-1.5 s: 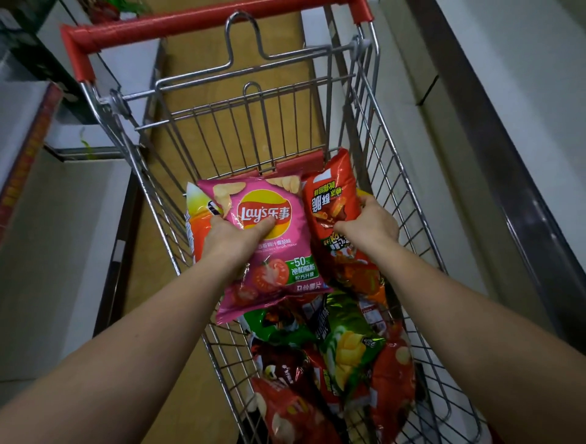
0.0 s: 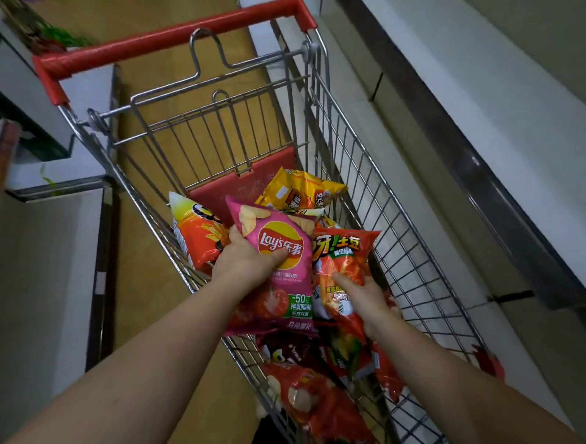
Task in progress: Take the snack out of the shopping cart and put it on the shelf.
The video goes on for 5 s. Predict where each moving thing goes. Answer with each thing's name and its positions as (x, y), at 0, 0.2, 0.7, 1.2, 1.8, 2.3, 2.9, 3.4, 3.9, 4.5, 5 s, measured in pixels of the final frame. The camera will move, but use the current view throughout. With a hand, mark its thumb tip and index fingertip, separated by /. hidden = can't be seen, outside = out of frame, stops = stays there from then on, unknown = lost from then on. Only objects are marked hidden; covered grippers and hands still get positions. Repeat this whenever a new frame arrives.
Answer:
pink Lay's tomato chip bag: (273, 267) (274, 257) (290, 171) hidden hidden hidden hidden hidden hidden hidden hidden
red Orion tomato potato-stick bag: (341, 276) (346, 264) (431, 184) hidden hidden hidden hidden hidden hidden hidden hidden
left hand: (288, 244)/(237, 229) (289, 237)/(241, 216) (318, 145)/(218, 92) unknown
right hand: (336, 275)/(345, 278) (334, 269)/(347, 268) (411, 190)/(441, 182) unknown

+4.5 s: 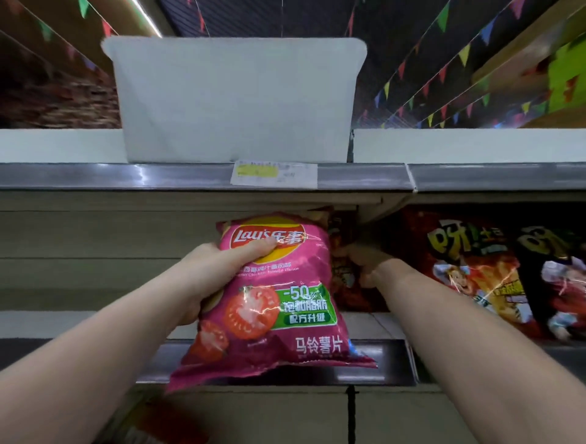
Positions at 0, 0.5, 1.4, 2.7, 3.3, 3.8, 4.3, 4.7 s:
pink Lay's tomato chip bag: (273, 291) (273, 296) (319, 272) (311, 262) (311, 262) hidden hidden hidden
left hand: (284, 248)/(264, 264) (287, 253)/(264, 266) (334, 240)/(308, 249) (266, 250)/(261, 247) outside unknown
right hand: (325, 257)/(325, 260) (332, 256)/(332, 261) (343, 253)/(346, 255) (300, 266)/(290, 253) (38, 373)/(25, 352) unknown

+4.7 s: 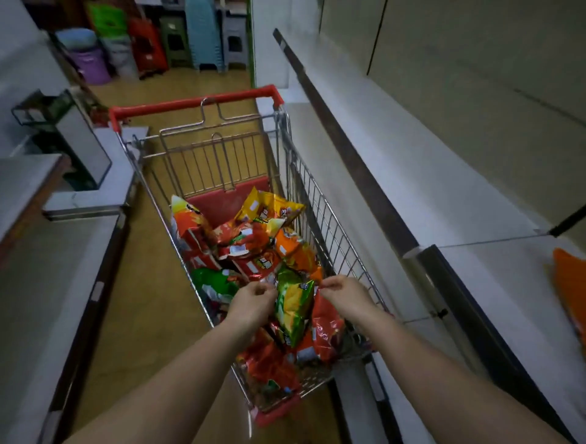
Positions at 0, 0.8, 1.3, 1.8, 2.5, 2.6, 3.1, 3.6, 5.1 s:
green Copico cucumber chip bag: (294, 305) (289, 301) (293, 308) (299, 277) (275, 292) (270, 290) (272, 291) (274, 293) outside
red Lay's chip bag: (327, 325) (327, 325) (327, 325) (327, 325) (315, 312) (312, 308) (315, 313) (313, 312) outside
left hand: (275, 287)/(280, 292) (278, 281)/(278, 284) (279, 280)/(275, 286) (301, 256)/(299, 278) (286, 283)/(252, 275) (283, 281)/(248, 275) (284, 282)/(248, 274) (285, 285)/(251, 276) outside
right hand: (320, 290)/(319, 281) (292, 284)/(299, 277) (296, 282)/(294, 281) (323, 286)/(322, 279) (312, 317)/(313, 307) (304, 325)/(302, 310) (315, 310)/(331, 312) (301, 306)/(309, 307) outside

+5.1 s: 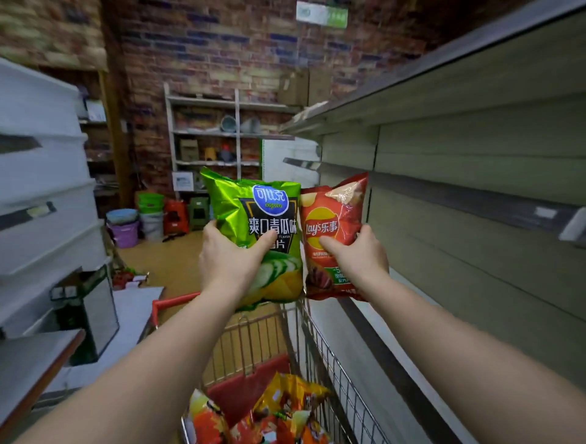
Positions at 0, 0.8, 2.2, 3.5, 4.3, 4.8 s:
green Copico cucumber chip bag: (258, 240) (369, 89) hidden hidden hidden hidden
red Lay's chip bag: (331, 238) outside hidden hidden hidden hidden
left hand: (272, 226)/(215, 214) (452, 107)/(376, 107) unknown
right hand: (321, 232)/(345, 228) outside unknown

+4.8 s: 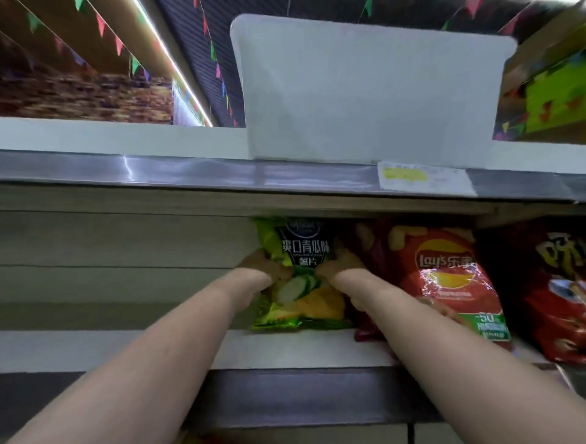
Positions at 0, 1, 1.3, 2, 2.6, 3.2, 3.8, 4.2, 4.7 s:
green Copico cucumber chip bag: (300, 273) (304, 270) (309, 276) (335, 323) hidden hidden hidden hidden hidden
left hand: (301, 273)/(292, 269) (292, 259)/(268, 245) (289, 265)/(271, 258) outside unknown
right hand: (319, 270)/(321, 267) (320, 265)/(340, 245) (306, 273)/(313, 277) outside unknown

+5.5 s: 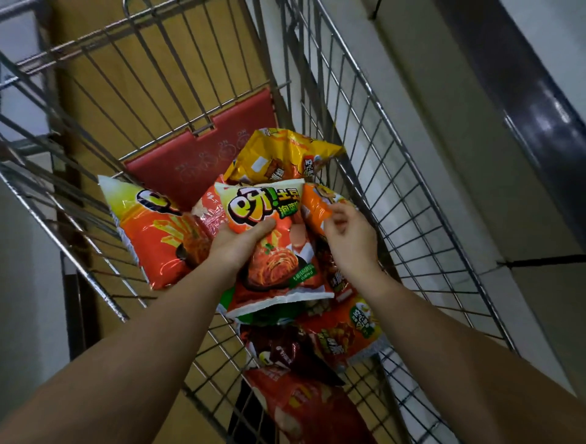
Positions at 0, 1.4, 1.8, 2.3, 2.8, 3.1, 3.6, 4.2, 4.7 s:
red and pale green Orion kimchi snack bag: (272, 245) (301, 270) (299, 275) (265, 234) hidden hidden hidden hidden hidden
orange Orion potato-stick bag: (322, 207) (346, 289) (352, 289) (347, 214) outside hidden hidden hidden hidden
left hand: (277, 219)/(261, 218) (323, 253)/(273, 236) (316, 255)/(271, 240) (288, 206)/(206, 186) unknown
right hand: (327, 215)/(329, 204) (352, 273)/(364, 274) (347, 278)/(356, 281) (339, 214)/(366, 203) unknown

